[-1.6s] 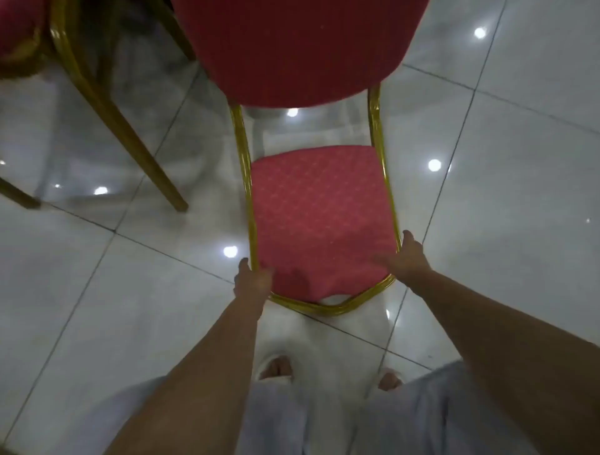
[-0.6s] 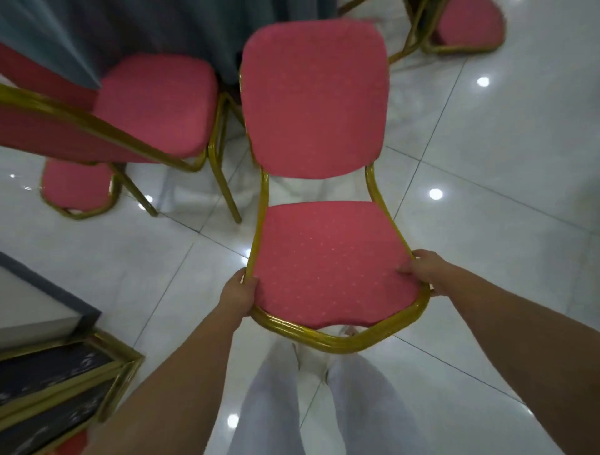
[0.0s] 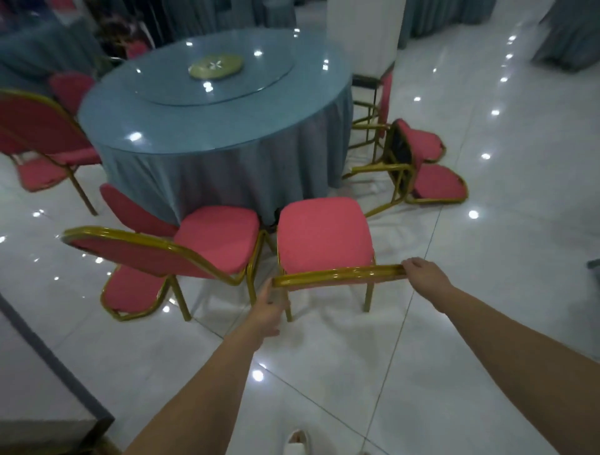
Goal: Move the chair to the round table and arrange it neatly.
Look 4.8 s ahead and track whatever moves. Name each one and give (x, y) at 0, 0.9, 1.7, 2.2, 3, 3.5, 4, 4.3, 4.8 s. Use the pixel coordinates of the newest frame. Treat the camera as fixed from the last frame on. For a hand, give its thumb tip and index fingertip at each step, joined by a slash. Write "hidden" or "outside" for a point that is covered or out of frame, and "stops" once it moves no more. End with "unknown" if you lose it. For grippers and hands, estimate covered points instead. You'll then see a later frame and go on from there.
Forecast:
red banquet chair with gold frame: (325, 251) (247, 308) stops
red banquet chair with gold frame: (412, 174) (412, 174) (412, 174) (412, 174) (412, 174) (412, 174) (412, 174) (412, 174) (430, 177)
left hand: (287, 297)/(277, 279) (419, 272)/(407, 253) (487, 193)/(473, 185) (524, 147)/(513, 142) (511, 117)/(492, 118) (499, 110)/(480, 114) (529, 123)/(514, 134) (505, 155)/(496, 166) (455, 191)/(456, 203)
right hand: (404, 262)/(403, 267) (492, 273)/(503, 270) (569, 192)/(577, 193) (592, 147)/(596, 148) (570, 100)/(562, 99) (519, 83)/(506, 84) (512, 99)/(495, 102) (491, 131)/(474, 130) (448, 169)/(433, 166)

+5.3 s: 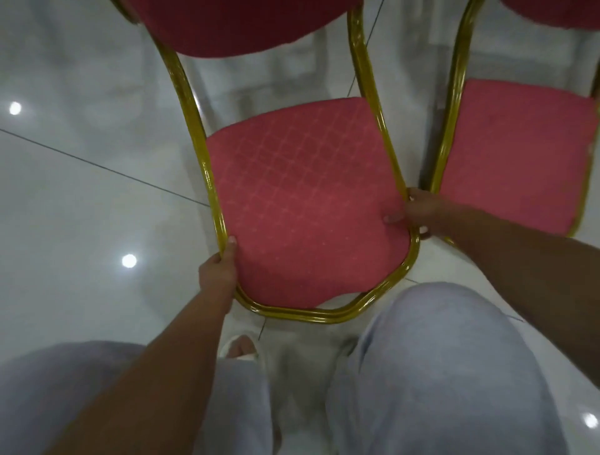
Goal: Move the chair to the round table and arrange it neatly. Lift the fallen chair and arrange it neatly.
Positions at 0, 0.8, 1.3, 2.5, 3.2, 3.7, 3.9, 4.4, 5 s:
red banquet chair with gold frame: (295, 141) hidden hidden outside stops

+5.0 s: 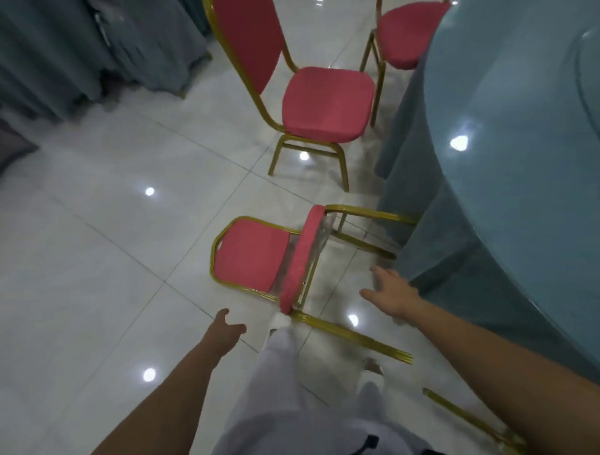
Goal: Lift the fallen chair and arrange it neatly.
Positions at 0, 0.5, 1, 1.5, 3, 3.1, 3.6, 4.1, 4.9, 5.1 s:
red banquet chair with gold frame: (300, 261) (300, 261) (306, 267) (297, 249) (331, 223) stops
left hand: (245, 331)/(228, 313) (263, 304)/(256, 308) (285, 284)/(296, 301) (273, 268)/(279, 276) (335, 260)/(336, 251) (346, 267)/(345, 255) (389, 279)/(393, 264) (435, 444)/(442, 426) outside outside
right hand: (359, 288)/(372, 265) (336, 238)/(345, 234) (295, 229)/(319, 235) (280, 225)/(288, 219) (404, 263)/(406, 256) (422, 271)/(425, 261) (443, 334)/(464, 328) outside outside outside

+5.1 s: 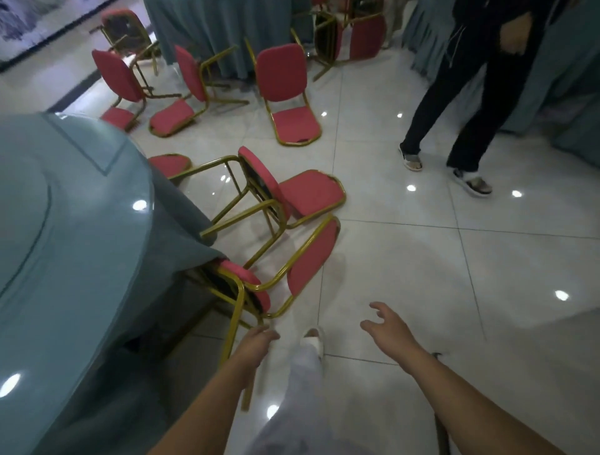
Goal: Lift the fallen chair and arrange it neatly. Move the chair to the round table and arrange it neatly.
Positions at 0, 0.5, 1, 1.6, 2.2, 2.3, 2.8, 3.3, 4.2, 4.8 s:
red banquet chair with gold frame: (258, 286) (258, 286) (258, 286) (248, 274) (254, 271) (255, 265) (263, 251) (245, 313) (217, 377) (217, 377)
left hand: (277, 333)/(274, 327) (320, 215)/(314, 216) (341, 199)/(332, 199) (337, 221)/(331, 221) (323, 202)/(325, 200) (321, 193)/(324, 191) (315, 182)/(310, 170) (302, 298)/(298, 276) (336, 213)/(312, 208) (359, 138)/(343, 136)
right hand: (362, 322)/(368, 304) (385, 217)/(391, 211) (386, 181)/(389, 182) (372, 223)/(370, 223) (366, 189)/(365, 191) (359, 180)/(355, 179) (330, 153)/(326, 154) (322, 221)/(315, 219) (353, 190)/(339, 185) (387, 118)/(380, 115)

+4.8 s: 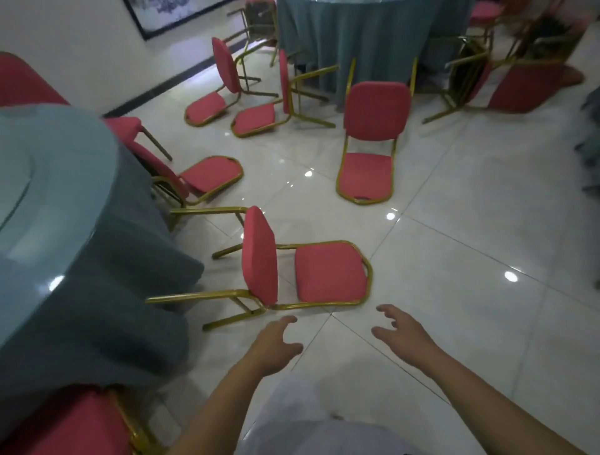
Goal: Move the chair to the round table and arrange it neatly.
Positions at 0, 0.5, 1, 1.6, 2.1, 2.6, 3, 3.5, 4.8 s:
red banquet chair with gold frame: (267, 267) (267, 267) (267, 267) (267, 267) (267, 267) (267, 267) (308, 275) (309, 231) (187, 285)
left hand: (302, 345)/(295, 316) (329, 227)/(324, 216) (315, 180)/(308, 181) (384, 224)/(377, 230) (391, 262)/(387, 266) (359, 288)/(359, 301) (354, 298)/(355, 301) (369, 260)/(372, 263) (286, 140)/(274, 148)
right hand: (372, 329)/(375, 308) (378, 202)/(380, 193) (350, 154)/(344, 151) (358, 157)/(348, 162) (366, 208)/(359, 209) (341, 241)/(336, 236) (339, 245)/(338, 245) (347, 196)/(346, 197) (296, 109)/(293, 113)

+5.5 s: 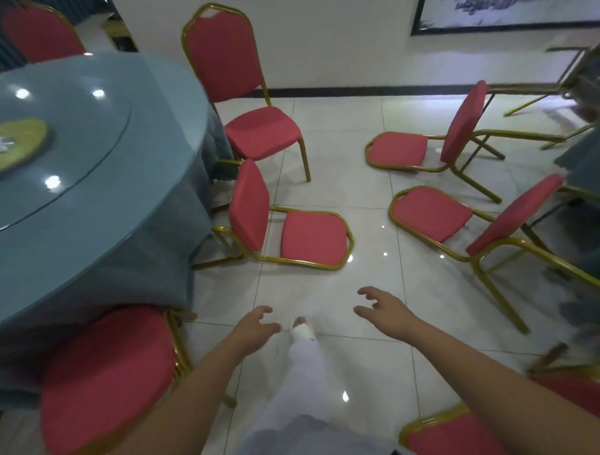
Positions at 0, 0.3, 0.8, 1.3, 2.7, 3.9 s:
red banquet chair with gold frame: (258, 220) (258, 220) (258, 220) (258, 220) (305, 211) (299, 137)
left hand: (280, 325)/(273, 309) (290, 245)/(281, 239) (301, 190)/(301, 190) (349, 192)/(338, 202) (342, 246)/(334, 255) (310, 151)/(288, 166)
right hand: (354, 307)/(358, 292) (362, 214)/(366, 207) (362, 152)/(360, 150) (368, 138)/(360, 139) (348, 195)/(339, 194) (334, 109)/(325, 119)

